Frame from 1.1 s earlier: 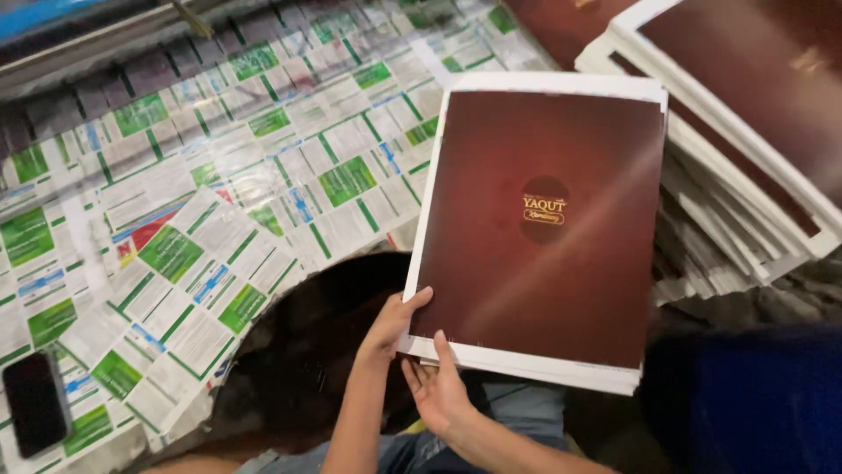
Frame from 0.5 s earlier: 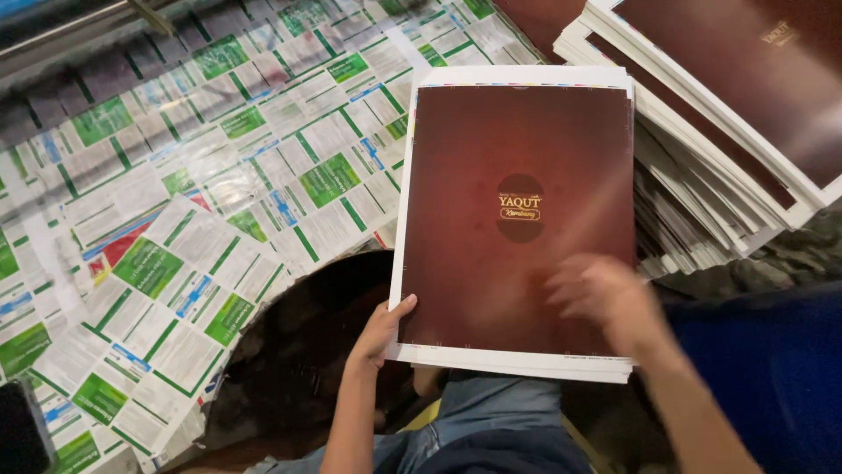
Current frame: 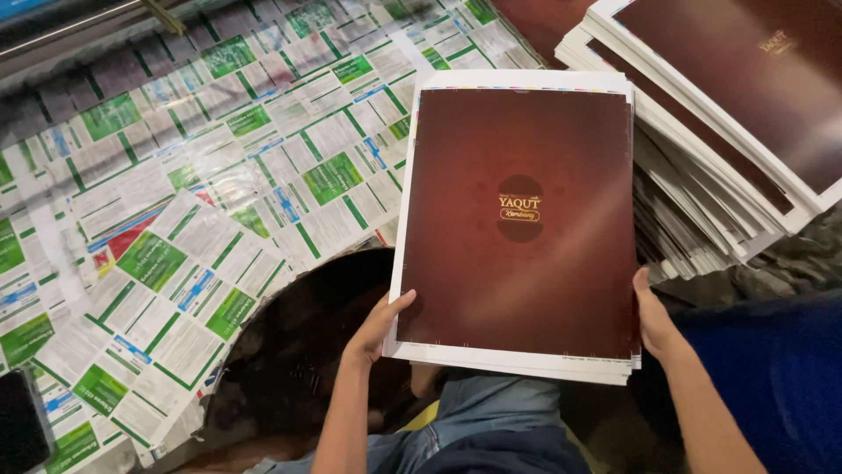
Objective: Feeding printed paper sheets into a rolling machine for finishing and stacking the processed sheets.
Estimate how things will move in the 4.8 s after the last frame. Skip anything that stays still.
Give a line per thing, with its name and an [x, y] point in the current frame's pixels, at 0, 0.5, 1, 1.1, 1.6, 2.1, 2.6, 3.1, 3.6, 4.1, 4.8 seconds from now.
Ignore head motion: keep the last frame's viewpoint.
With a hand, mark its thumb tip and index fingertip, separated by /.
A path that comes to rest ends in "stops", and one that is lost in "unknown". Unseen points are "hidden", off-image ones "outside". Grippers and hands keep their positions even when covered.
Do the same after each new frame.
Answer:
stack of maroon YAQUT printed sheets: [520, 213] [526, 214] [499, 221] [477, 232] [352, 256] [334, 259] [332, 261] [330, 270] [313, 289] [291, 292] [302, 286]
left hand: [413, 294]/[417, 285] [416, 288]/[424, 278] [386, 278]/[386, 271] [355, 282]/[352, 276] [148, 334]/[96, 311] [266, 421]/[275, 409] [275, 415]/[276, 399] [269, 422]/[271, 400] [215, 438]/[221, 425] outside/[164, 445] [265, 469]/[184, 443]
right hand: [645, 268]/[614, 272] [641, 265]/[615, 270] [592, 287]/[574, 288] [564, 305]/[554, 306] [401, 358]/[393, 354] [370, 379]/[360, 388] [483, 208]/[496, 187] [480, 218]/[506, 206] [494, 265]/[501, 260] [478, 306]/[467, 255] [502, 288]/[494, 259]

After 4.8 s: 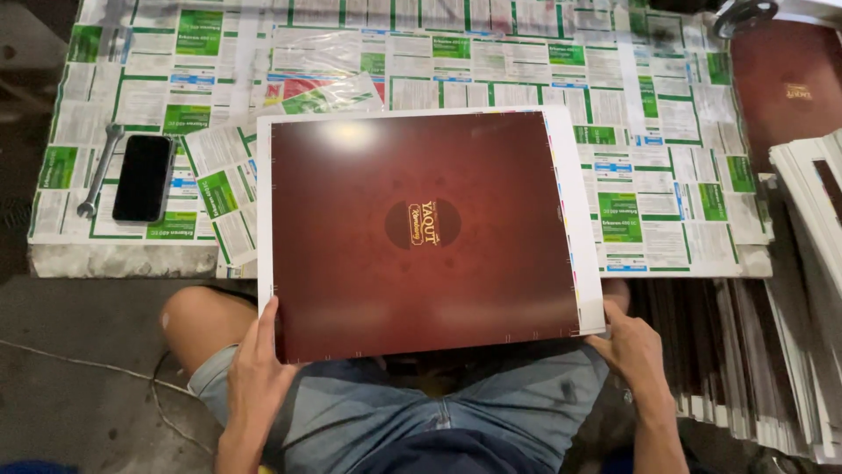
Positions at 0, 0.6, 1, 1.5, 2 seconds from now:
stack of maroon YAQUT printed sheets: [424, 225] [426, 229] [424, 222] [419, 238] [421, 254]
left hand: [311, 356]/[270, 293] [318, 360]/[264, 295] [395, 358]/[413, 354] [375, 358]/[401, 337] [381, 370]/[399, 341]
right hand: [586, 337]/[595, 307] [578, 340]/[600, 313] [512, 215]/[530, 183] [390, 126]/[405, 118] [397, 143]/[410, 128]

